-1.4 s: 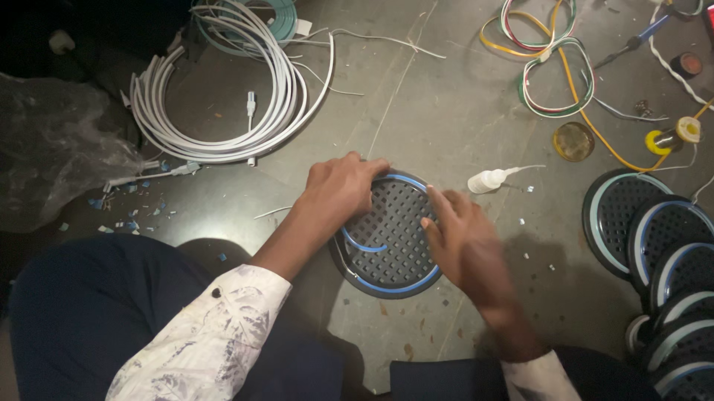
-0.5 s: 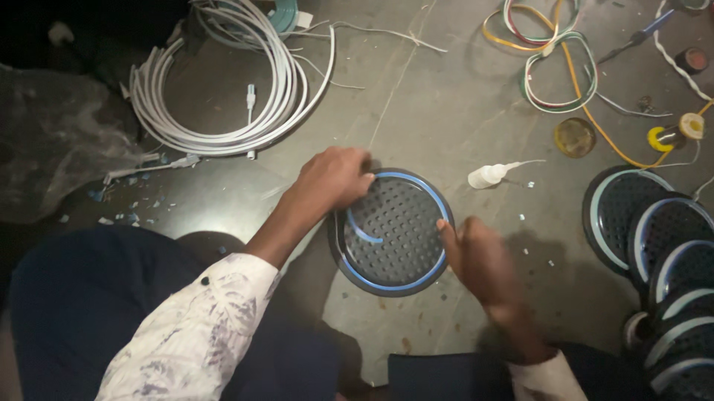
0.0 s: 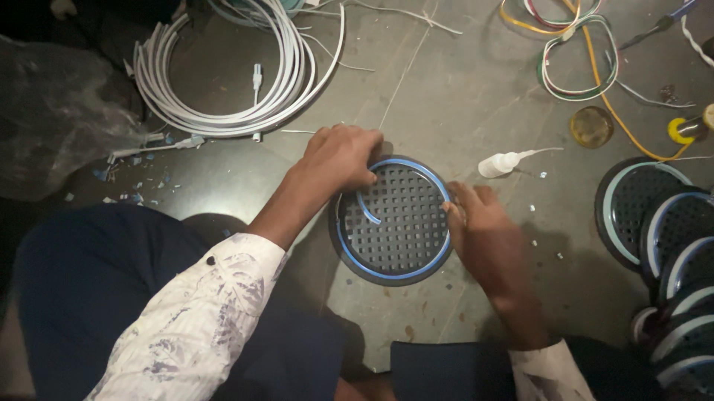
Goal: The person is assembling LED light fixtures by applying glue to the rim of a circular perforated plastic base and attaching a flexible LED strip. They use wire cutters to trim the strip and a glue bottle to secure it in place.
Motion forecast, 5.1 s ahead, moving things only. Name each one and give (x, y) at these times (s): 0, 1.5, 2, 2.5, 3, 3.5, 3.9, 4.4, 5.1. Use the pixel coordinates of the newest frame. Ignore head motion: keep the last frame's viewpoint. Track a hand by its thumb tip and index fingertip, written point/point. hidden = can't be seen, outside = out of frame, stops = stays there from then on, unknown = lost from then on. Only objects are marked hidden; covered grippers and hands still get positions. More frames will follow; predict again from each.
left hand: (368, 179)/(370, 156) (369, 184)/(366, 167) (359, 161)/(365, 158) (359, 163)/(364, 158) (354, 167)/(372, 154) (362, 170)/(376, 152) (352, 170)/(374, 155) stops
right hand: (449, 211)/(452, 190) (450, 200)/(443, 178) (448, 202)/(443, 179) (449, 200)/(443, 178) (450, 200)/(436, 174) stops

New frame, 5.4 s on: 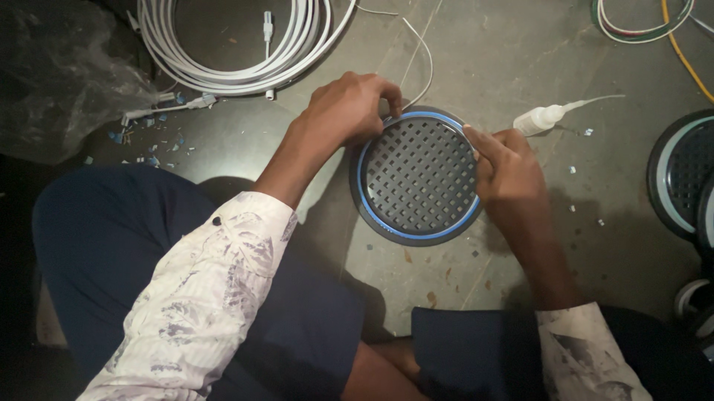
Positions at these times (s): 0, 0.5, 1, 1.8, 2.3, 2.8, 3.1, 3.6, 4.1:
round black perforated plastic base: (418, 176) (413, 177) (415, 177) (414, 177) (415, 176) (413, 177) (415, 179) (414, 181) (405, 182)
blue flexible LED strip: (419, 237) (416, 239) (416, 238) (417, 237) (416, 237) (415, 237) (417, 239) (414, 238) (391, 237)
left hand: (369, 131)/(394, 115) (371, 134)/(392, 113) (371, 130)/(395, 111) (369, 134)/(391, 110) (369, 124)/(392, 120) (403, 126)/(414, 116) (436, 122)/(437, 111) (437, 118)/(430, 111) (420, 124)/(416, 117)
right hand: (483, 157)/(467, 131) (479, 167)/(460, 130) (480, 165)/(458, 130) (481, 163)/(459, 128) (480, 162)/(459, 127) (479, 164)/(457, 128) (479, 165)/(459, 128) (477, 161)/(457, 128) (460, 169)/(460, 129)

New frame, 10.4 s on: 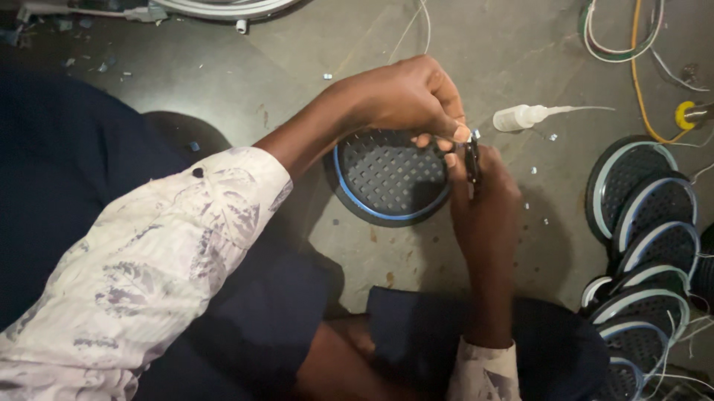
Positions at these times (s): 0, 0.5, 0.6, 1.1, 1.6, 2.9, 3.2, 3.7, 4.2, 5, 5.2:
red-handled wire cutters: (473, 163) (472, 162) (472, 162) (475, 157) (472, 157) (470, 164) (468, 167) (469, 164) (467, 169) (474, 173) (479, 176)
left hand: (462, 137)/(457, 140) (459, 139)/(453, 141) (460, 140)/(453, 142) (459, 139)/(451, 141) (457, 132)/(455, 138) (451, 138)/(445, 143) (451, 137)/(446, 146) (444, 139)/(440, 143) (450, 144)/(438, 151) (470, 142)/(481, 117) (473, 144)/(492, 121)
right hand: (452, 155)/(465, 159) (451, 159)/(471, 175) (449, 159)/(468, 167) (449, 156)/(474, 171) (450, 154)/(458, 150) (448, 158)/(464, 179) (443, 158)/(459, 160) (443, 158)/(465, 182) (439, 163)/(465, 167) (456, 166)/(456, 176) (460, 184)/(456, 168)

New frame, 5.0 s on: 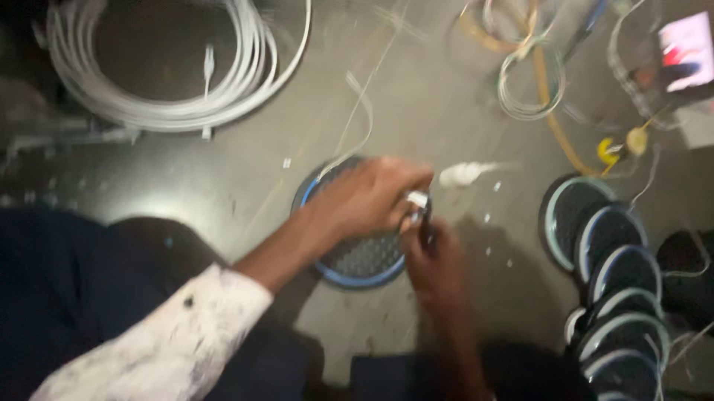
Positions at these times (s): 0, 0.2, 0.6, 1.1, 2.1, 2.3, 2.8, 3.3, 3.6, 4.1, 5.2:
round black perforated plastic base: (357, 223) (358, 228) (355, 231) (364, 228) (367, 228) (363, 231) (369, 232) (364, 240) (367, 228) (369, 221) (367, 218)
blue flexible LED strip: (357, 282) (354, 286) (348, 289) (352, 284) (353, 278) (349, 282) (374, 285) (361, 292) (355, 283) (357, 277) (356, 274)
red-handled wire cutters: (426, 229) (430, 232) (431, 237) (511, 259) (558, 138) (566, 161) (551, 242) (429, 221) (436, 216) stops
loop of red, green and white wire with connector: (531, 80) (531, 80) (531, 80) (531, 80) (524, 132) stops
left hand: (414, 208)/(418, 188) (416, 211)/(426, 191) (412, 211)/(422, 190) (413, 190)/(411, 170) (409, 192)/(403, 174) (410, 194)/(403, 176) (416, 196)/(412, 175) (411, 191)/(405, 170) (417, 182)/(408, 167) (420, 186)/(416, 175) (418, 196)/(415, 184)
right hand: (409, 226)/(412, 233) (415, 241)/(410, 228) (418, 239)/(418, 217) (510, 245)/(507, 239) (546, 138)/(554, 136) (553, 157)/(555, 161) (536, 222)/(529, 223) (427, 234)/(425, 221) (429, 224)/(428, 219) (424, 214)/(417, 215) (422, 212)/(433, 208)

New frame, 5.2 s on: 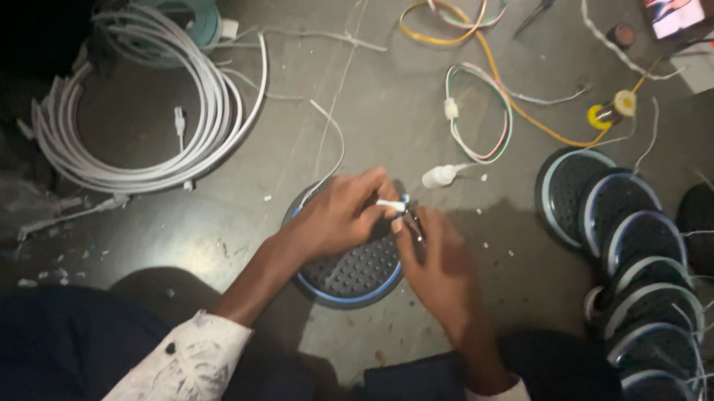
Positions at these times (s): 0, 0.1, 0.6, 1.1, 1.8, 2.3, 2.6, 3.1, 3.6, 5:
blue flexible LED strip: (345, 301) (344, 300) (343, 303) (344, 303) (345, 306) (349, 301) (352, 299) (359, 298) (356, 298) (361, 302)
red-handled wire cutters: (414, 225) (412, 227) (410, 227) (410, 228) (437, 235) (444, 232) (442, 233) (473, 242) stops
left hand: (390, 209)/(385, 197) (392, 208)/(386, 197) (387, 211)/(385, 200) (387, 211)/(384, 203) (378, 213)/(379, 200) (367, 206)/(385, 200) (350, 200)/(370, 195) (299, 210)/(292, 205) (356, 216)/(340, 192) (331, 192)/(354, 182)
right hand: (398, 224)/(411, 216) (399, 223)/(414, 216) (395, 232)/(411, 226) (394, 231)/(411, 232) (424, 237)/(438, 229) (437, 241)/(455, 238) (428, 233)/(444, 216) (406, 229)/(415, 225) (412, 224)/(417, 220) (411, 228)/(400, 200)

